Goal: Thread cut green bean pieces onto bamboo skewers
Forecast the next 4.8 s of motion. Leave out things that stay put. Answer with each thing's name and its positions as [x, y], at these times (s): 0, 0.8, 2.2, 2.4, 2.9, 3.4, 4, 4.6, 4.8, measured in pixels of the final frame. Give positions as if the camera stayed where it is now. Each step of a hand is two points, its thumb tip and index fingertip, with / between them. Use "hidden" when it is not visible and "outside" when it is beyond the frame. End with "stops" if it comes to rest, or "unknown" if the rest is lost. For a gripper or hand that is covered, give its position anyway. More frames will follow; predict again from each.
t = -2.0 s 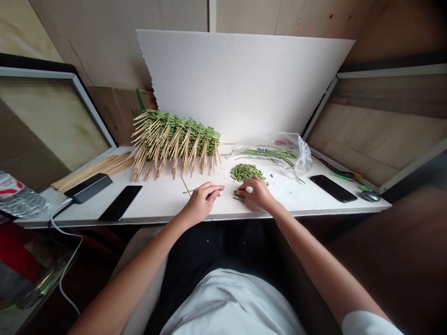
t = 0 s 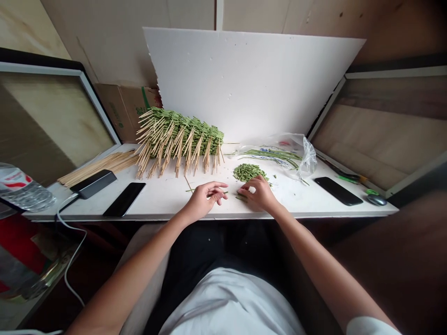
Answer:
left hand: [226, 193]/[228, 186] [220, 192]/[224, 192] [225, 193]/[225, 196] [225, 190]/[222, 191] [227, 191]/[224, 187] [228, 194]/[227, 191] [223, 193]/[227, 192] [229, 197]/[229, 200] [230, 197]/[228, 201]
right hand: [237, 189]/[241, 190] [230, 195]/[229, 191] [243, 185]/[243, 189] [239, 187]/[236, 191] [232, 188]/[231, 187] [229, 190]/[226, 195] [233, 193]/[232, 190] [229, 198]/[230, 199] [232, 196]/[233, 197]

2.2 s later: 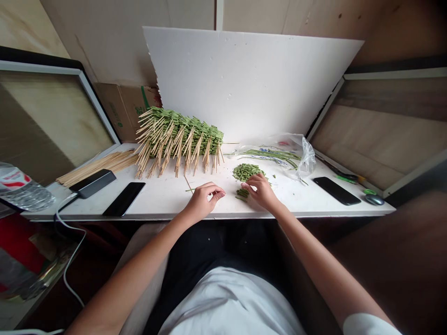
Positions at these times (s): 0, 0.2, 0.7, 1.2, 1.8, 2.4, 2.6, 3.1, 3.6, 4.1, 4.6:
green bean piece: [190, 190] [190, 190] [190, 190] [190, 190] [190, 190] [190, 190] [190, 190] [190, 190] [190, 190] [191, 192] [197, 182]
green bean piece: hidden hidden hidden hidden hidden hidden hidden [218, 194] [226, 188] [232, 183] [241, 177]
left hand: [224, 193]/[225, 195] [224, 189]/[221, 190] [226, 191]/[224, 186] [227, 193]/[226, 191] [223, 192]/[226, 191] [229, 196]/[228, 200] [229, 196]/[227, 201] [222, 184]/[221, 190] [222, 188]/[220, 190] [188, 200]/[185, 200] [191, 193]/[187, 195]
right hand: [242, 185]/[242, 188] [239, 186]/[236, 191] [231, 188]/[230, 187] [228, 189]/[225, 194] [232, 192]/[231, 189] [229, 197]/[230, 198] [232, 195]/[232, 197] [237, 186]/[238, 187] [227, 191]/[228, 190] [233, 185]/[232, 188] [242, 179]/[241, 177]

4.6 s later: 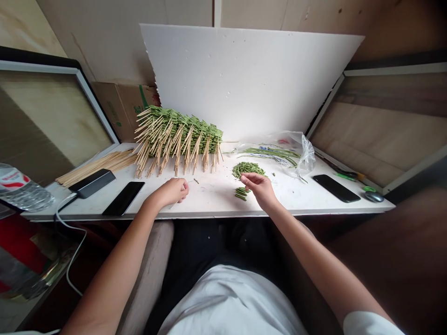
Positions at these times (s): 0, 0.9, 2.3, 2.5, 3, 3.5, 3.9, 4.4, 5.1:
bamboo skewer: [189, 185] [219, 178] [219, 181] [222, 182] [224, 185] [220, 181] stops
green bean piece: [196, 181] [221, 177] [223, 179] [226, 180] [230, 182] [225, 177] stops
green bean piece: [241, 176] [257, 165] [251, 167] [249, 173] [232, 182] [227, 176] stops
green bean piece: hidden hidden hidden hidden hidden hidden [244, 189] [260, 162] [257, 162]
left hand: [191, 191]/[187, 194] [210, 183]/[211, 185] [212, 185]/[214, 187] [214, 186]/[217, 188] [220, 189]/[224, 190] [215, 184]/[217, 186] stops
right hand: [241, 178]/[241, 176] [258, 167]/[253, 169] [253, 169]/[250, 170] [250, 170]/[247, 172] [233, 182]/[230, 183] [244, 190]/[244, 191] [242, 188]/[244, 190] [262, 165]/[259, 164] [260, 164]/[255, 166]

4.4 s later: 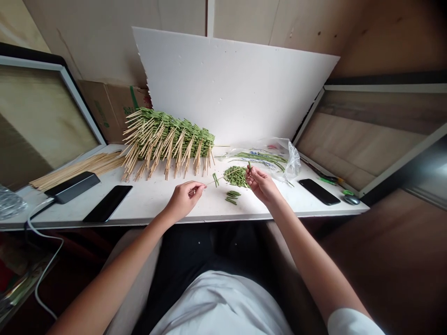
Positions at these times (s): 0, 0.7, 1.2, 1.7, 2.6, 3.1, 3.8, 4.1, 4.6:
green bean piece: [249, 167] [246, 166] [246, 167] [244, 169] [224, 187] [216, 176] [218, 178] stops
green bean piece: hidden hidden hidden hidden hidden [232, 199] [245, 166] stops
left hand: [204, 188]/[206, 188] [205, 189]/[207, 190] [205, 190]/[207, 191] [204, 189]/[207, 192] [210, 192]/[214, 194] [202, 187]/[206, 188] [204, 189]/[207, 190] stops
right hand: [251, 169]/[248, 168] [248, 169]/[244, 170] [248, 169]/[245, 171] [246, 171]/[243, 173] [226, 184]/[224, 184] [234, 203]/[233, 203] [249, 170]/[245, 170] stops

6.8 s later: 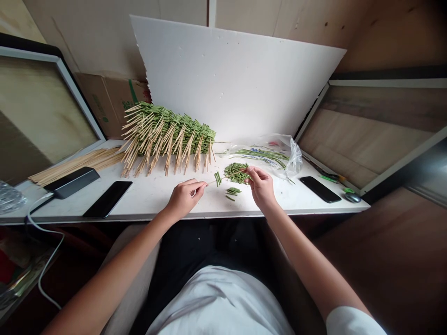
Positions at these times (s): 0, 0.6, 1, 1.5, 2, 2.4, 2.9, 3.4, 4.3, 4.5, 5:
green bean piece: [247, 167] [246, 163] [251, 163] [250, 163] [248, 160] [249, 159] [250, 160] [249, 160] [232, 176] [227, 182] [218, 171]
right hand: [248, 168]/[246, 169] [247, 168]/[246, 163] [254, 165]/[253, 163] [253, 165]/[250, 163] [251, 166]/[248, 165] [249, 166]/[249, 165] [249, 167]/[248, 167] [251, 166]/[248, 165] [235, 175]/[232, 177] [227, 181]/[225, 182] [229, 199]/[230, 199]

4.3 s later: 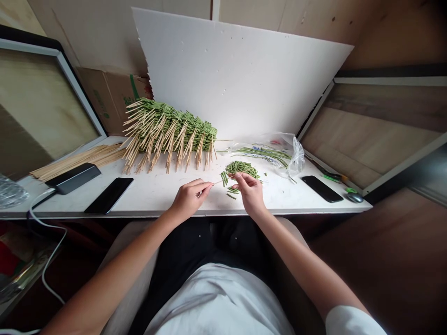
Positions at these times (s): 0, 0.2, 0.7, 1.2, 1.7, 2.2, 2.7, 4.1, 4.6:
green bean piece: [224, 179] [226, 180] [218, 172] [217, 172] [219, 176] stops
green bean piece: [226, 177] [227, 179] [219, 171] [219, 171] [221, 174] stops
green bean piece: [235, 174] [229, 180] [220, 169] [221, 170] [223, 172] stops
green bean piece: hidden hidden [231, 195] [248, 167] [250, 166] [249, 166] [246, 170] [224, 174] [224, 175]
right hand: [238, 173]/[234, 175] [229, 179]/[228, 180] [231, 197]/[232, 198] [250, 166]/[246, 170] [252, 165]/[248, 166] [250, 166]/[248, 168] [249, 167]/[245, 168] [236, 185]/[234, 187] [235, 191]/[235, 192]

